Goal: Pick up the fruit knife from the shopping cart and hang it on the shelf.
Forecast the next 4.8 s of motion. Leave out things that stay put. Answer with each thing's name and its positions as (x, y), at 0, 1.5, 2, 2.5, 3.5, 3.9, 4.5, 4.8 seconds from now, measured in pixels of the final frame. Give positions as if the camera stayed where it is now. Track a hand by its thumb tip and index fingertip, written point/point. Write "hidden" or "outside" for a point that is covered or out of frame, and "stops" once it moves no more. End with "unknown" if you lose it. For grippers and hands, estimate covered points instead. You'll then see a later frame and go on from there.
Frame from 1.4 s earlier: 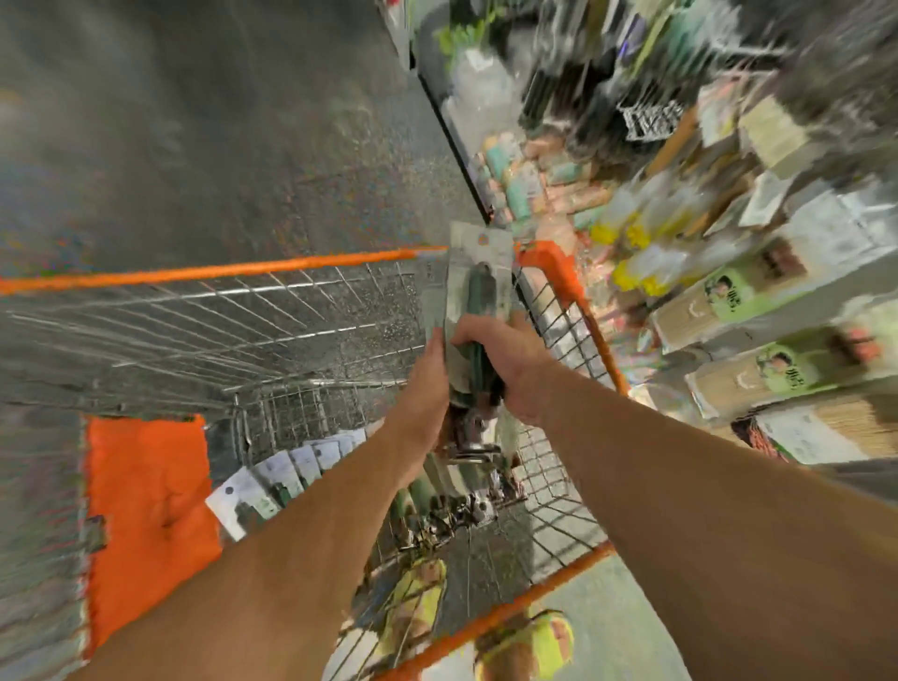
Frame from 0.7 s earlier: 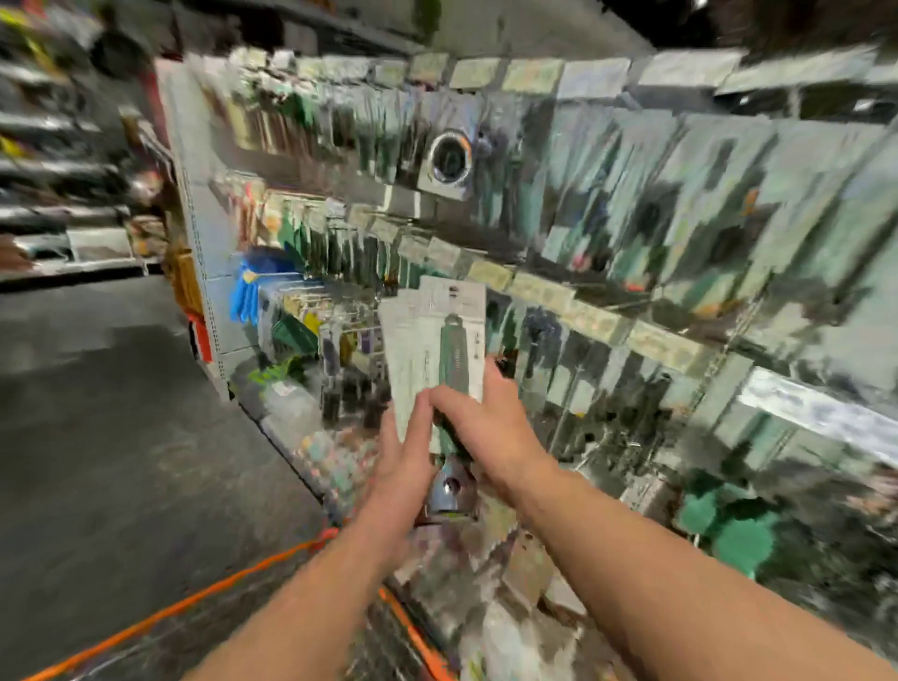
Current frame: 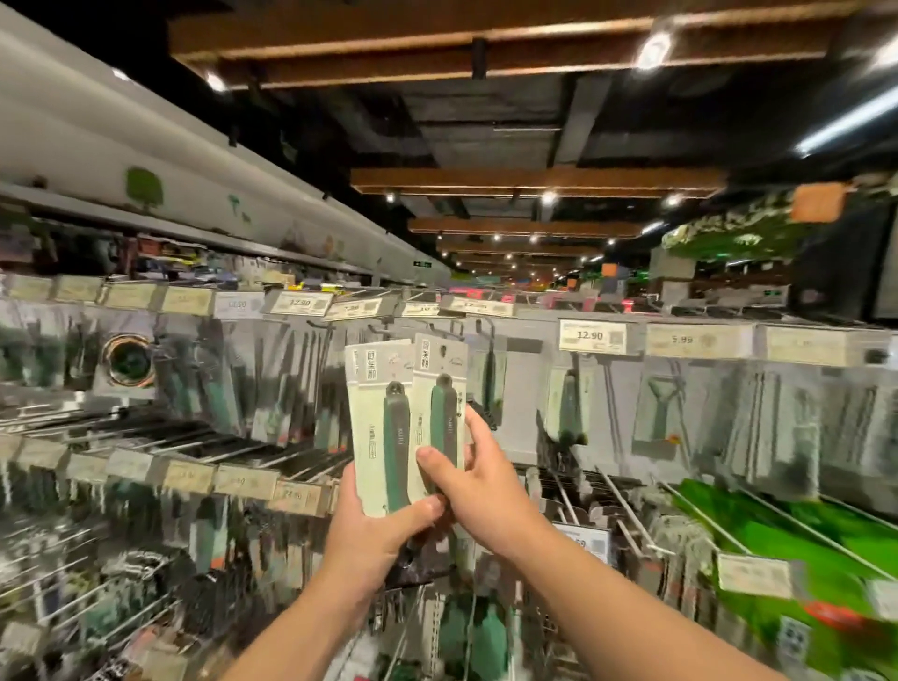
green-handled fruit knife on card: (443, 428) (594, 428) (575, 404) (575, 396) hidden hidden hidden hidden
green-handled fruit knife on card: (391, 442) (481, 443) (465, 429) (498, 436) (605, 424) (590, 412) (576, 401) (582, 382)
green-handled fruit knife on card: hidden hidden hidden hidden (481, 448) (494, 434) (500, 424) (520, 420)
left hand: (446, 510)/(403, 453) (509, 495)/(477, 454) (493, 474)/(461, 441) (523, 475)/(486, 446) (508, 467)/(483, 457) (497, 440)/(493, 452) (490, 439)/(498, 435) (510, 432)/(496, 421)
right hand: (417, 450)/(433, 403) (592, 435)/(604, 407) (581, 428)/(583, 402) (556, 425)/(555, 428) (593, 425)/(619, 395) (586, 428)/(602, 393) (585, 417)/(589, 391) (528, 398)/(547, 409)

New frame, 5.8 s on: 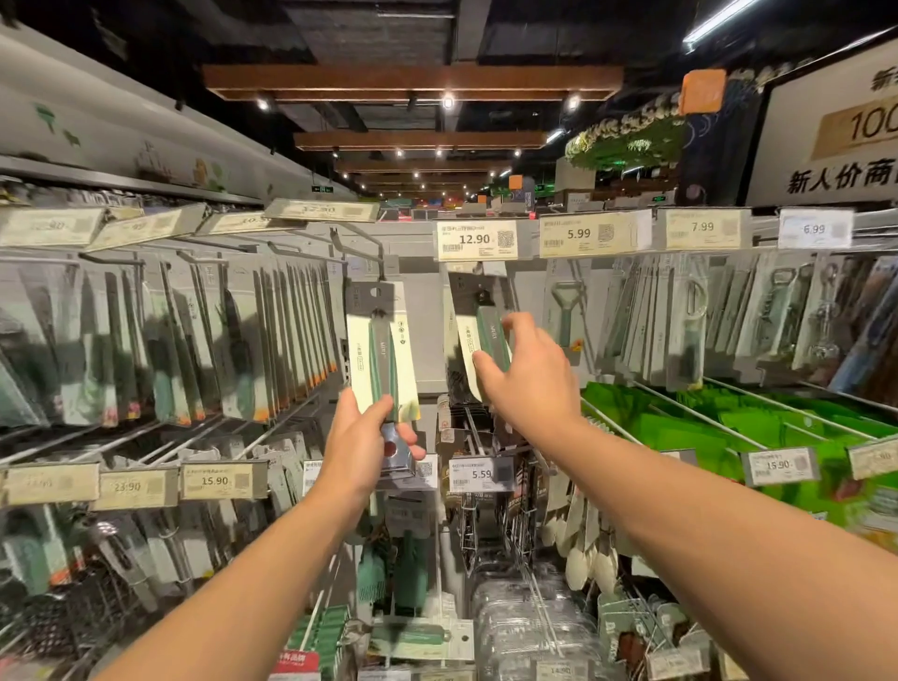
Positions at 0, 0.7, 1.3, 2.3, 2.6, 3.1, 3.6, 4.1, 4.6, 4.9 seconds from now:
green-handled fruit knife on card: (487, 351) (473, 320) (468, 295) hidden hidden hidden hidden hidden hidden hidden
green-handled fruit knife on card: (382, 372) (387, 350) (427, 348) (476, 333) (468, 317) stops
left hand: (384, 398)/(387, 389) (387, 374)/(387, 363) (396, 388)/(406, 375) (377, 387)/(404, 359) (369, 384)/(380, 357) outside outside outside outside outside
right hand: (479, 347)/(504, 318) (467, 333)/(476, 323) (426, 364)/(446, 323) (473, 348)/(481, 343) (424, 348)/(428, 327) outside outside outside outside outside

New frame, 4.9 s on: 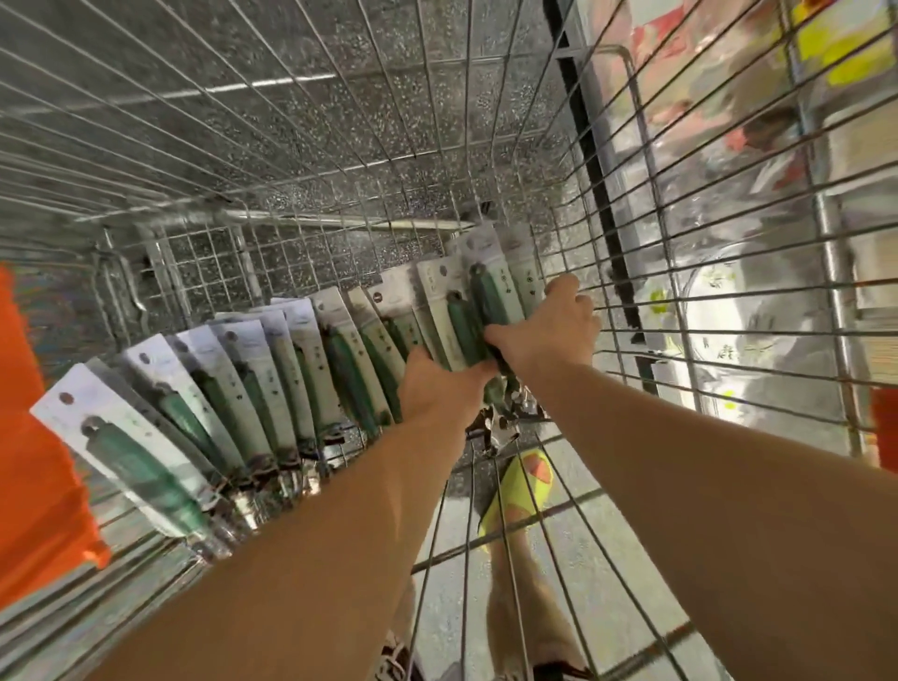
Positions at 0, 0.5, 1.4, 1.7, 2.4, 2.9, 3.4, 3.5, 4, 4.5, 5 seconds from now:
green-handled fruit knife on card: (491, 298) (534, 285) (475, 275) hidden hidden hidden hidden hidden hidden hidden hidden
left hand: (500, 354)/(459, 347) (477, 355)/(443, 343) (471, 227)/(512, 268) (459, 13)/(554, 135) unknown
right hand: (494, 334)/(551, 293) (508, 299)/(547, 287) (480, 237)/(473, 257) unknown

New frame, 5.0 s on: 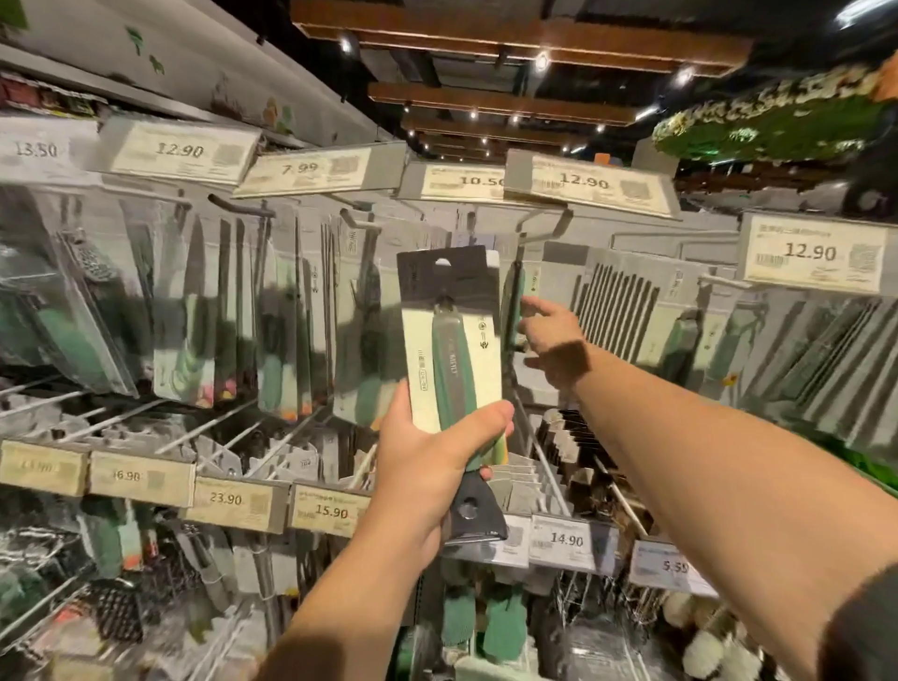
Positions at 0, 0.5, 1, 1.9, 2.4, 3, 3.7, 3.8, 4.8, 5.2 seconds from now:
green-handled fruit knife on card: (455, 379) (461, 391) (526, 392) (537, 320) (520, 309) hidden hidden hidden hidden hidden
green-handled fruit knife on card: hidden hidden (451, 420) (469, 403) (466, 387) (532, 431) (601, 351) (595, 353) (521, 309) (535, 295)
green-handled fruit knife on card: hidden hidden hidden hidden hidden (444, 385) (446, 394) (444, 393) (464, 372) (485, 368)
left hand: (507, 415)/(463, 379) (520, 418)/(467, 373) (446, 433)/(459, 395) (464, 418)/(462, 386) (466, 404)/(460, 376) (506, 469)/(495, 416) (459, 446)/(446, 399) (457, 443)/(441, 395) (464, 404)/(455, 362) (490, 407)/(477, 363)
right hand: (527, 334)/(523, 299) (450, 417)/(485, 374) (522, 414)/(558, 343) (545, 353)/(542, 304) (526, 336)/(533, 325) (520, 449)/(524, 411) (575, 365)/(615, 331) (574, 368)/(606, 329) (527, 332)/(530, 315) (506, 427)/(513, 388)

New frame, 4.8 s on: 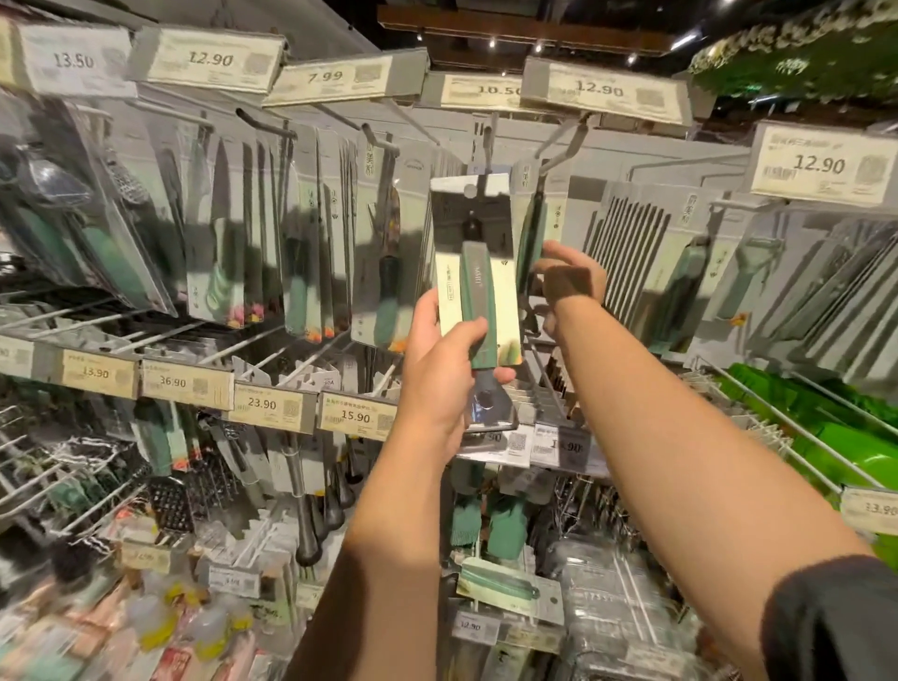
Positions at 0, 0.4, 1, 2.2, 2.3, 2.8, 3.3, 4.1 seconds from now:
green-handled fruit knife on card: (535, 239) (549, 219) hidden hidden hidden hidden hidden hidden
green-handled fruit knife on card: (477, 302) (498, 298) (555, 280) (527, 236) (527, 236) (527, 236) hidden hidden
left hand: (478, 322)/(470, 283) (501, 325)/(490, 286) (485, 320)/(481, 308) (479, 322)/(467, 314) (476, 326)/(460, 318) (292, 456)/(250, 426) outside outside
right hand: (540, 263)/(544, 247) (516, 342)/(523, 307) (566, 330)/(593, 257) (540, 291)/(539, 271) (524, 307)/(523, 307) (316, 443)/(312, 428) outside outside

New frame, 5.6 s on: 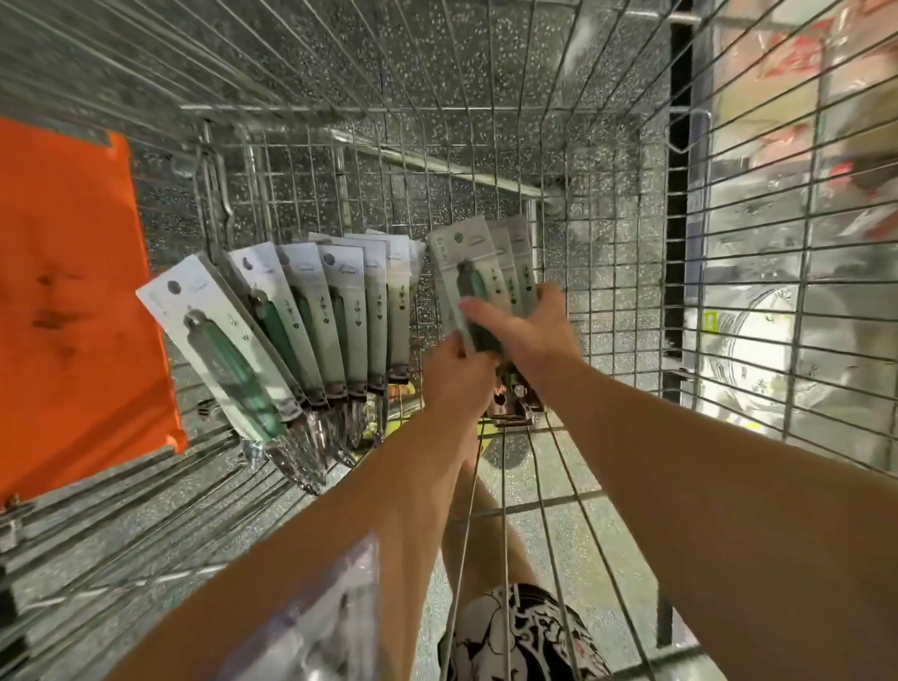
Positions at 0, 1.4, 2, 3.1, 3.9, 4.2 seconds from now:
green-handled fruit knife on card: (474, 302) (466, 282) (626, 15) hidden hidden hidden
bunch of carded fruit knives: (514, 281) (433, 273) (488, 40) hidden hidden hidden
left hand: (502, 347)/(503, 341) (402, 250)/(503, 273) unknown
right hand: (464, 304)/(524, 293) (410, 217)/(470, 240) unknown

